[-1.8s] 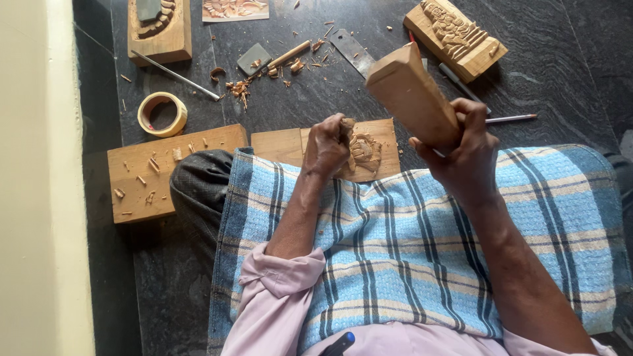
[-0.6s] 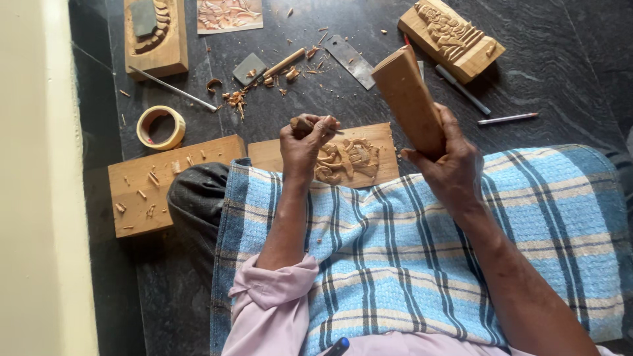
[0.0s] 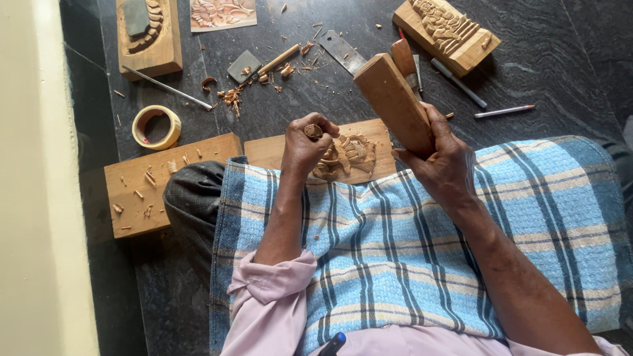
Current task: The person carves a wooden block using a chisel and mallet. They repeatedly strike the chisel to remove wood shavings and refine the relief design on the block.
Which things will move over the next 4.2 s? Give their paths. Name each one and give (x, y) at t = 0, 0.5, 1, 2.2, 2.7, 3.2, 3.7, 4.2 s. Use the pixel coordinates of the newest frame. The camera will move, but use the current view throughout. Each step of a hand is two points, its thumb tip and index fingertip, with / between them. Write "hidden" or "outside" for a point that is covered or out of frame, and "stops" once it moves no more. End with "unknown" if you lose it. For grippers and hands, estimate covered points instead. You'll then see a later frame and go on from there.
wooden block mallet: (396, 107) (380, 115) (358, 134) (380, 110) (368, 121) (393, 109) (383, 107) (359, 130)
small thin chisel: (315, 134) (333, 132) hidden (326, 132) (328, 133) (312, 126) (325, 132) (333, 146)
left hand: (326, 134)/(333, 130) (340, 134)/(343, 134) (344, 133)/(343, 122) (336, 134)/(339, 133) (326, 121)/(335, 128) (328, 124)/(327, 128) (332, 122)/(336, 129) (334, 129)/(338, 137)
right hand: (392, 153)/(419, 102) (382, 153)/(411, 103) (376, 156)/(391, 116) (381, 153)/(414, 101) (376, 157)/(401, 108) (388, 155)/(422, 100) (382, 154)/(413, 99) (376, 159)/(391, 112)

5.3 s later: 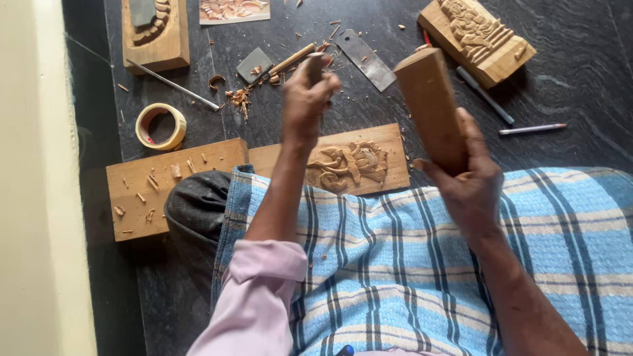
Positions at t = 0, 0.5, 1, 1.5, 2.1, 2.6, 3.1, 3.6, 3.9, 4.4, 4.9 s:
wooden block mallet: (433, 112) (467, 106) (462, 105) (424, 95) (428, 94) (440, 86) (430, 86) (407, 90) (422, 76) (418, 71) (397, 62)
small thin chisel: (316, 84) (378, 120) (368, 123) (366, 122) (366, 122) (370, 116) (357, 118) (354, 119) (356, 116) (352, 114) (349, 110)
left hand: (335, 83)/(335, 65) (398, 114)/(396, 100) (393, 114)/(388, 113) (391, 112)/(386, 111) (391, 115)/(385, 113) (389, 101)/(387, 99) (379, 108)/(376, 106) (377, 104)/(371, 102) (383, 95)/(373, 93) (378, 96)/(368, 95) (373, 95)/(363, 94)
right hand: (416, 161)/(459, 110) (426, 142)/(454, 115) (423, 145)/(449, 117) (413, 140)/(437, 83) (409, 141)/(434, 86) (418, 131)/(447, 82) (414, 129)/(442, 78) (406, 128)/(420, 70) (408, 119)/(431, 66) (406, 117)/(429, 64) (398, 113)/(401, 52)

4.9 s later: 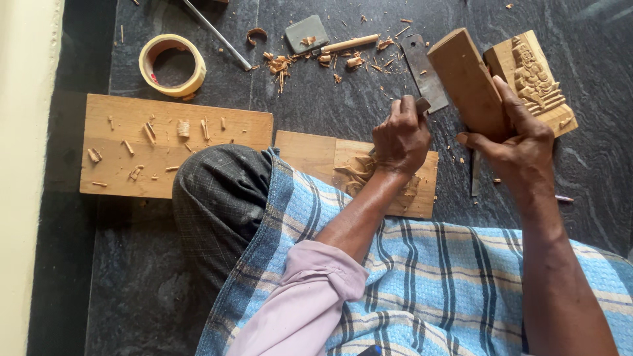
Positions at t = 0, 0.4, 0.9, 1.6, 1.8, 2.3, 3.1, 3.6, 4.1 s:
wooden block mallet: (472, 89) (477, 111) (452, 134) (457, 163) (457, 163) (457, 163) (457, 163) (457, 163) (451, 186)
small thin chisel: (405, 123) (474, 137) (497, 188) (565, 141) (512, 151) (510, 151) stops
large flat chisel with thick reddish wooden handle: (476, 168) (476, 168) (476, 168) (476, 168) (476, 168) (476, 168) (463, 80) (434, 39) (487, 142)
left hand: (423, 111)/(413, 107) (502, 132)/(497, 125) (549, 193)/(532, 187) (470, 115)/(456, 106) (393, 86)/(394, 93) (362, 55)/(370, 55) (530, 86)/(502, 81) (512, 24)/(483, 11) (534, 161)/(536, 108)
right hand: (455, 143)/(487, 81) (475, 169)/(494, 135) (466, 169)/(468, 162) (548, 166)/(553, 157) (508, 174)/(521, 167) (478, 157)/(498, 142) (443, 161)/(451, 143) (383, 188)/(404, 155) (454, 185)/(485, 160)

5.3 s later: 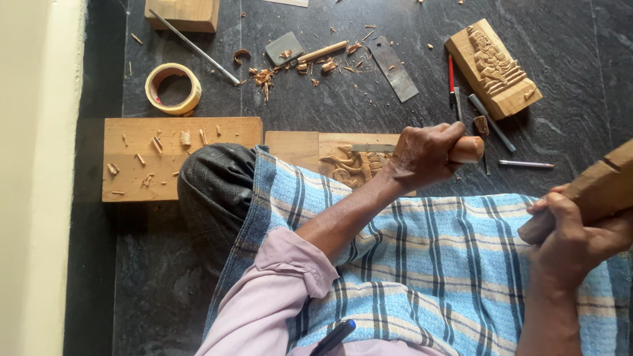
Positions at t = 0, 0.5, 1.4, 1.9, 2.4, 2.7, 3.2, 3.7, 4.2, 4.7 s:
wooden block mallet: (590, 193) (578, 177) (537, 155) (538, 155) (519, 148) (496, 144) (520, 145) (516, 143) (516, 143) (491, 137)
large flat chisel with thick reddish wooden handle: (420, 148) (422, 144) (418, 146) (418, 144) (415, 137) (419, 135) (417, 138) (415, 138) (415, 135) (411, 133)
left hand: (462, 147)/(459, 140) (463, 139)/(456, 133) (452, 143)/(454, 134) (452, 140)/(453, 133) (448, 131)/(449, 122) (452, 126)/(452, 119) (448, 134)/(451, 124) (446, 132)/(446, 126) (444, 131)/(447, 123) (444, 125)/(446, 117)
right hand: (551, 203)/(580, 188) (526, 196)/(588, 174) (480, 184)/(519, 157) (483, 180)/(518, 155) (469, 178)/(498, 148) (472, 178)/(501, 147) (477, 173)/(509, 155) (468, 177)/(515, 137) (466, 180)/(499, 147) (475, 172)/(517, 126)

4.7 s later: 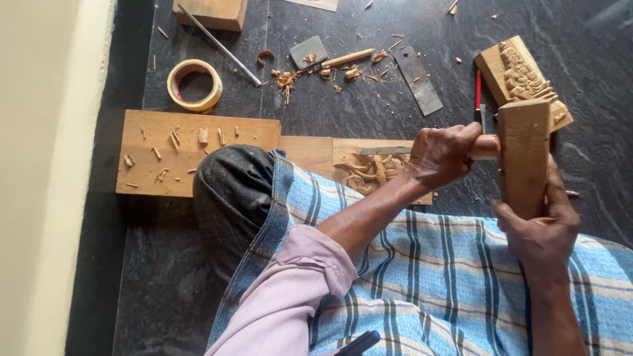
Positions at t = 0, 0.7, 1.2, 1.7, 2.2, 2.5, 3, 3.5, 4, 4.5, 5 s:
wooden block mallet: (524, 163) (523, 161) (548, 157) (534, 157) (523, 161) (542, 158) (524, 163) (588, 173) (582, 171) (541, 152) (540, 140)
large flat chisel with thick reddish wooden handle: (433, 148) (433, 145) (435, 143) (436, 141) (435, 141) (435, 142) (434, 143) (447, 156) (446, 150) (445, 147) (442, 144)
left hand: (472, 145)/(475, 138) (473, 141)/(474, 134) (474, 136)/(473, 132) (478, 135)/(475, 130) (470, 138)/(472, 132) (472, 138)/(473, 132) (474, 135)/(476, 130) (507, 161)/(494, 150) (507, 150)/(489, 139) (502, 144)/(488, 131) (503, 133)/(483, 124)
right hand: (504, 198)/(554, 155) (498, 197)/(547, 156) (499, 194)/(554, 152) (492, 194)/(547, 153) (493, 196)/(550, 155) (491, 196)/(539, 159) (490, 197)/(547, 157) (531, 196)/(566, 185) (526, 197)/(564, 181) (521, 191)/(563, 146) (523, 176)/(551, 152)

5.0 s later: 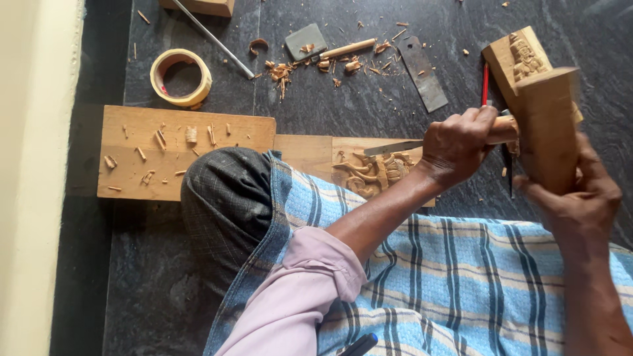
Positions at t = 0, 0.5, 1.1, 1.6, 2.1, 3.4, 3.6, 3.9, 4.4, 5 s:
wooden block mallet: (549, 135) (578, 122) (540, 136) (568, 143) (561, 154) (561, 153) (559, 152) (537, 154) (590, 154) (603, 155)
large flat chisel with thick reddish wooden handle: (445, 139) (447, 136) (442, 138) (445, 137) (444, 133) (446, 138) (446, 138) (441, 137) (466, 142) (446, 141)
left hand: (509, 129)/(489, 119) (496, 124)/(489, 114) (489, 124)/(486, 113) (490, 122)/(488, 121) (501, 118)/(491, 122) (492, 129)/(491, 123) (490, 128)/(491, 121) (493, 124)/(487, 123) (530, 132)/(514, 135) (497, 132)/(491, 128)
right hand: (531, 173)/(560, 148) (523, 170)/(566, 136) (511, 175)/(551, 143) (516, 180)/(561, 145) (510, 192)/(569, 155) (506, 193)/(566, 149) (502, 191)/(559, 147) (501, 192)/(553, 149) (526, 187)/(581, 161) (531, 188)/(588, 163)

